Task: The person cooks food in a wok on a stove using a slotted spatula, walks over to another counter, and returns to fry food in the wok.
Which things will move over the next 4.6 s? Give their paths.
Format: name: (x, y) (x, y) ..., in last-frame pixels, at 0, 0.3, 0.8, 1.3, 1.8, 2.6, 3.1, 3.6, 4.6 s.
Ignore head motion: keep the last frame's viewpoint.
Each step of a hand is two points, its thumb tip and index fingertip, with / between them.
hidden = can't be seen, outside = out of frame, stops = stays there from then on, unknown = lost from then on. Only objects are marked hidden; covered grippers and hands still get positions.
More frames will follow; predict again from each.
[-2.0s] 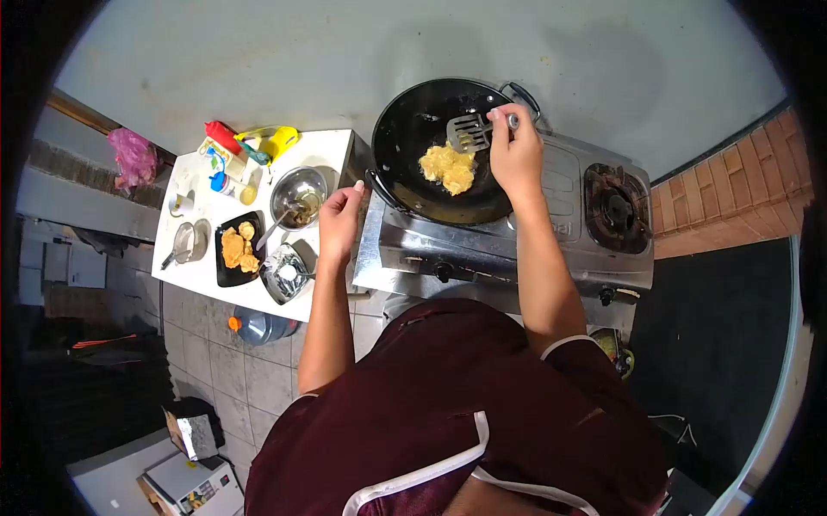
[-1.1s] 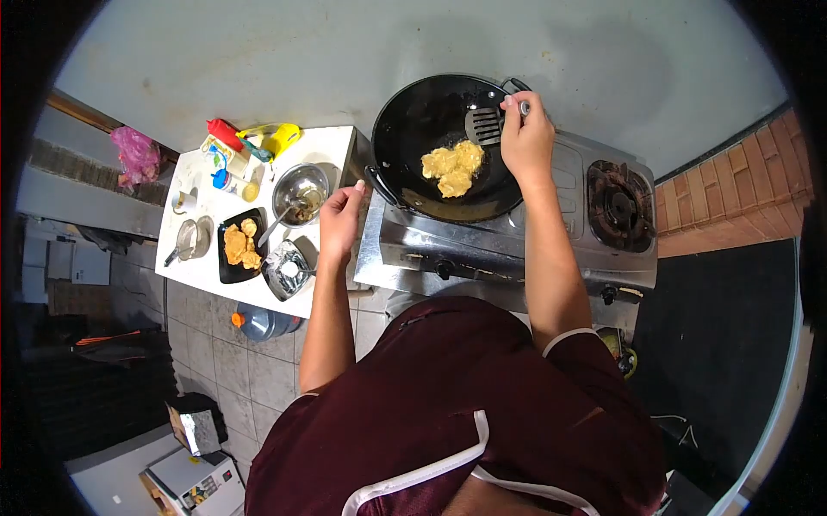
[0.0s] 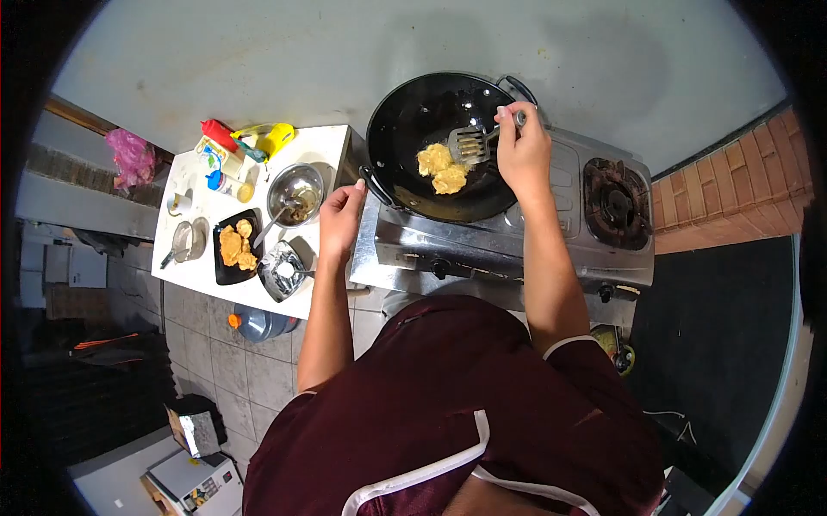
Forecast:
slotted metal spatula: (476, 142) (485, 135) (474, 153) (485, 153) (480, 137) (447, 123) (445, 126) (463, 144) (466, 154)
golden batter fritter: (470, 151) (473, 150) (468, 137) (468, 137) (468, 137) (441, 127) (436, 119) (436, 118) (424, 125)
golden batter fritter: (450, 179) (450, 179) (450, 179) (450, 179) (450, 179) (450, 179) (450, 179) (465, 155) (461, 156)
left hand: (361, 185)/(367, 196) (360, 185)/(366, 196) (361, 185)/(366, 197) (360, 185)/(366, 198) (359, 182)/(365, 195) (349, 174)/(357, 184) (340, 171)/(348, 183) (339, 165)/(347, 177) (340, 174)/(348, 183)
right hand: (505, 111)/(510, 111) (505, 105)/(512, 105) (503, 117)/(509, 119) (518, 113)/(524, 117) (501, 107)/(510, 109) (455, 100)/(465, 99) (466, 104)/(473, 104) (480, 138)/(488, 138) (510, 151)/(514, 157)

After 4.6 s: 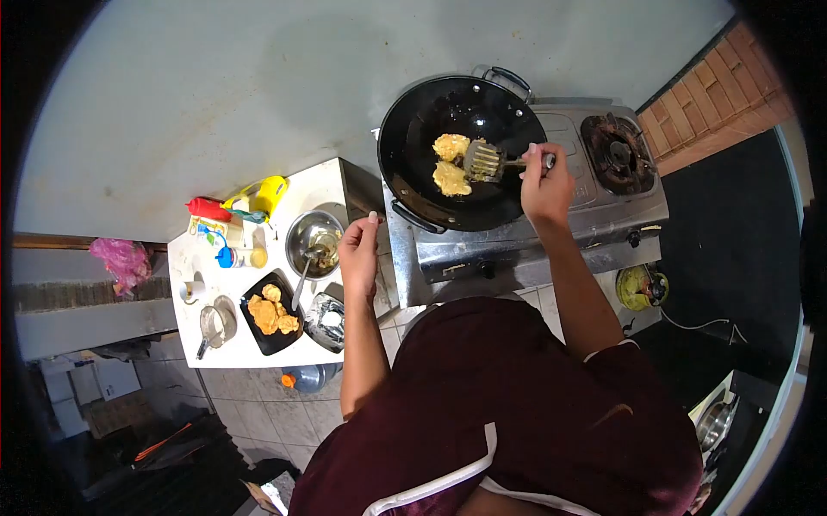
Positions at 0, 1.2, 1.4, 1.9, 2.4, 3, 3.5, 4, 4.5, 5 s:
slotted metal spatula: (492, 161) (493, 167) (496, 152) (503, 135) (500, 132) (515, 148) (515, 151) (492, 166) (493, 170) (513, 164)
golden batter fritter: (481, 161) (479, 167) (479, 165) (481, 165) (481, 165) (491, 161) (491, 167) (480, 191) (468, 198) (481, 176)
right hand: (534, 148)/(536, 151) (532, 133)/(536, 133) (529, 129)/(533, 129) (528, 106)/(533, 109) (518, 107)/(522, 105) (562, 110)/(563, 113) (576, 124)/(574, 124) (550, 188)/(553, 182) (554, 188)/(559, 181) (547, 165)/(549, 162)

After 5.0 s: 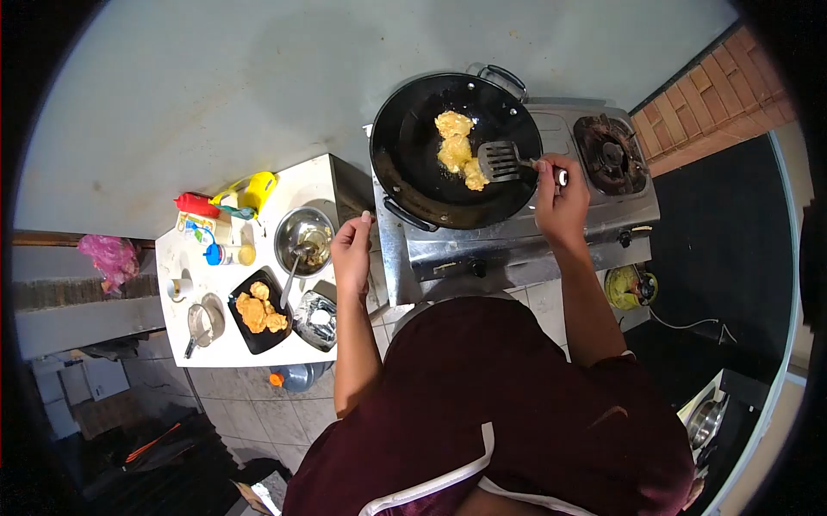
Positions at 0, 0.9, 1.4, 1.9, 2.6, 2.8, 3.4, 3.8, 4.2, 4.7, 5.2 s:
slotted metal spatula: (508, 163) (487, 129) (495, 129) (493, 160) (506, 141) (498, 135) (483, 158) (497, 149) (505, 125) (500, 120) (489, 143)
golden batter fritter: (454, 152) (443, 164) (442, 166) (444, 161) (444, 161) (444, 161) (444, 161) (451, 153) (447, 164) stops
golden batter fritter: (452, 125) (459, 141) (467, 150) (471, 140) (471, 140) (471, 140) (471, 140) (471, 126) (461, 137) stops
golden batter fritter: (476, 174) (480, 177) (480, 177) (479, 179) (482, 169) (482, 169) (477, 163) stops
left hand: (365, 216)/(375, 223) (362, 218)/(371, 224) (368, 213)/(378, 220) (373, 211)/(382, 221) (381, 205)/(387, 229) (387, 206)/(385, 234) (379, 210)/(379, 240) (375, 211)/(377, 237) (375, 212)/(379, 240) (372, 215)/(373, 245) (370, 219)/(368, 249)
right hand: (543, 164)/(545, 162) (509, 122)/(513, 120) (524, 129)/(527, 127) (531, 154)/(532, 151) (557, 151)/(553, 145) (541, 144)/(536, 138) (509, 151)/(515, 150) (516, 149)/(523, 149) (526, 128)/(531, 128) (518, 104)/(522, 104) (515, 136)/(517, 135)

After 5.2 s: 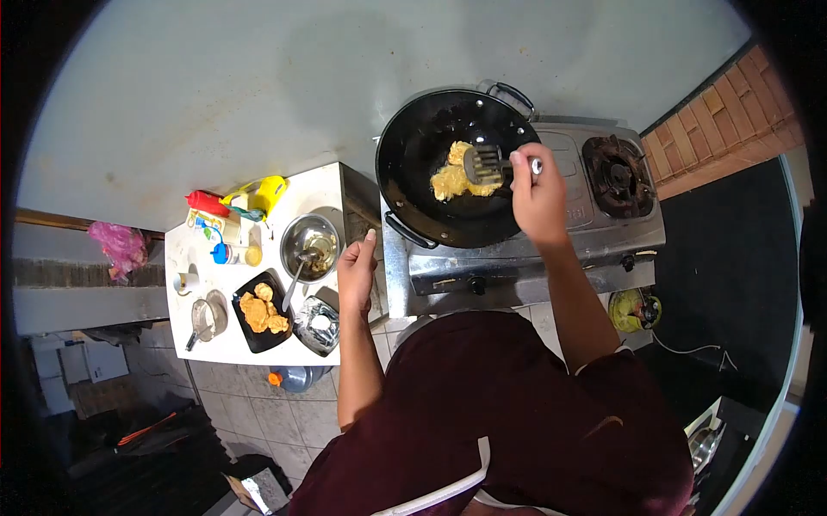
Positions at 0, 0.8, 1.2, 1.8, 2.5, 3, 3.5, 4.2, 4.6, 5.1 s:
slotted metal spatula: (490, 164) (484, 177) (488, 178) (495, 179) (486, 168) (483, 161) (475, 170) (486, 183) (468, 162) (487, 140)
golden batter fritter: (448, 182) (449, 198) (448, 196) (448, 196) (448, 196) (448, 196) (441, 201) (456, 194) stops
golden batter fritter: (460, 155) (449, 160) (443, 165) (443, 165) (443, 165) (443, 165) (443, 165) (443, 165) (452, 165) (456, 161)
left hand: (371, 233)/(368, 262) (383, 231)/(386, 258) (377, 229)/(378, 256) (388, 224)/(384, 252) (395, 229)/(389, 255) (385, 224)/(383, 252) (389, 227)/(388, 256) (396, 239)/(401, 267) (396, 236)/(398, 263) (398, 231)/(397, 258)
right hand: (516, 158)/(519, 156) (519, 158)/(525, 160) (529, 154)/(533, 158) (528, 150)/(531, 152) (528, 142)/(531, 144) (527, 148)/(527, 147) (521, 138)/(521, 139) (529, 142)/(532, 147) (507, 158)/(511, 155) (527, 148)/(530, 144)

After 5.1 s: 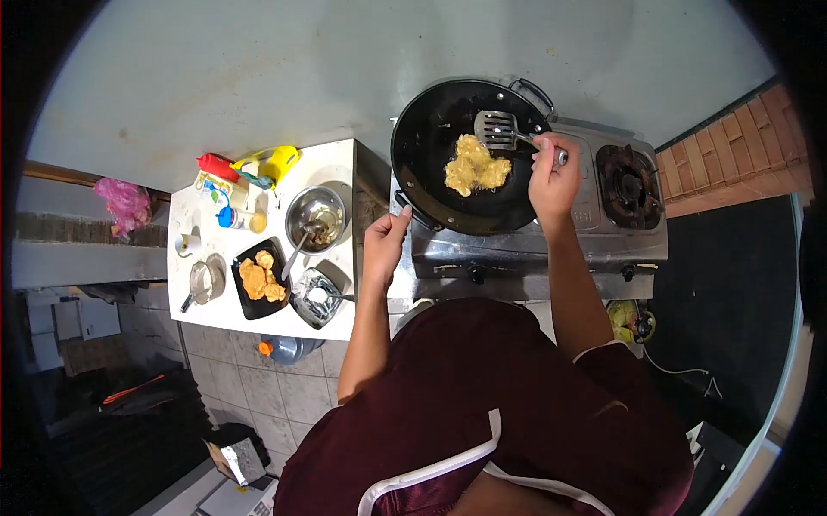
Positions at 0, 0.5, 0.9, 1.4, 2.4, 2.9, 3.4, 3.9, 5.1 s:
slotted metal spatula: (504, 132) (497, 143) (500, 139) (475, 130) (496, 146) (519, 169) (515, 161) (524, 143) (498, 144)
golden batter fritter: (472, 148) (469, 151) (470, 139) (441, 152) (468, 158) stops
golden batter fritter: (494, 173) (494, 173) (494, 173) (494, 173) (494, 173) (501, 166) (497, 143) (493, 158) (493, 158)
right hand: (543, 144)/(546, 141) (536, 105)/(540, 107) (534, 98)/(541, 103) (518, 98)/(524, 102) (541, 123)/(544, 126) (556, 144)/(557, 145) (553, 132)/(556, 136) (565, 124)/(567, 124) (547, 127)/(550, 129)

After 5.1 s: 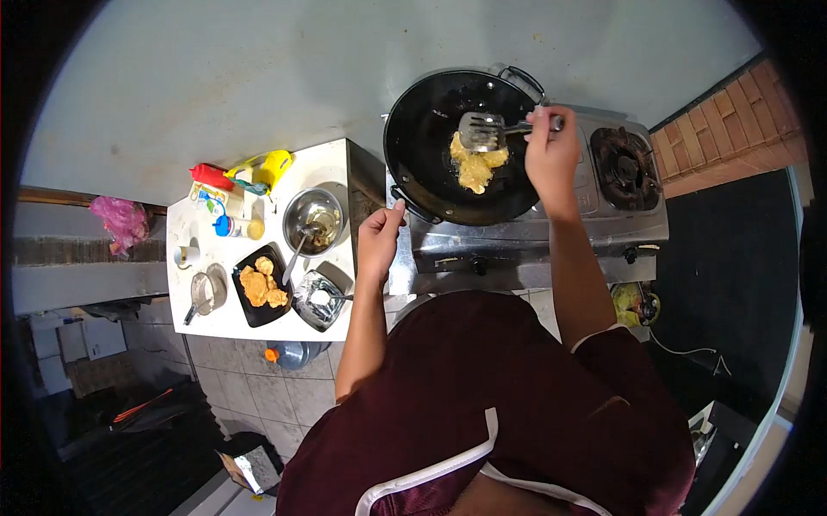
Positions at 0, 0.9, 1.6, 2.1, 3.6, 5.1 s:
slotted metal spatula: (491, 132) (510, 121) (503, 121) (507, 128) (471, 124) (508, 151)
golden batter fritter: (494, 154) (494, 154) (494, 154) (481, 145) (457, 135) (482, 157)
right hand: (539, 111)/(543, 114) (545, 115)/(547, 115) (541, 117)/(544, 117) (518, 98)/(526, 97) (517, 84)/(520, 89) (538, 105)/(541, 105)

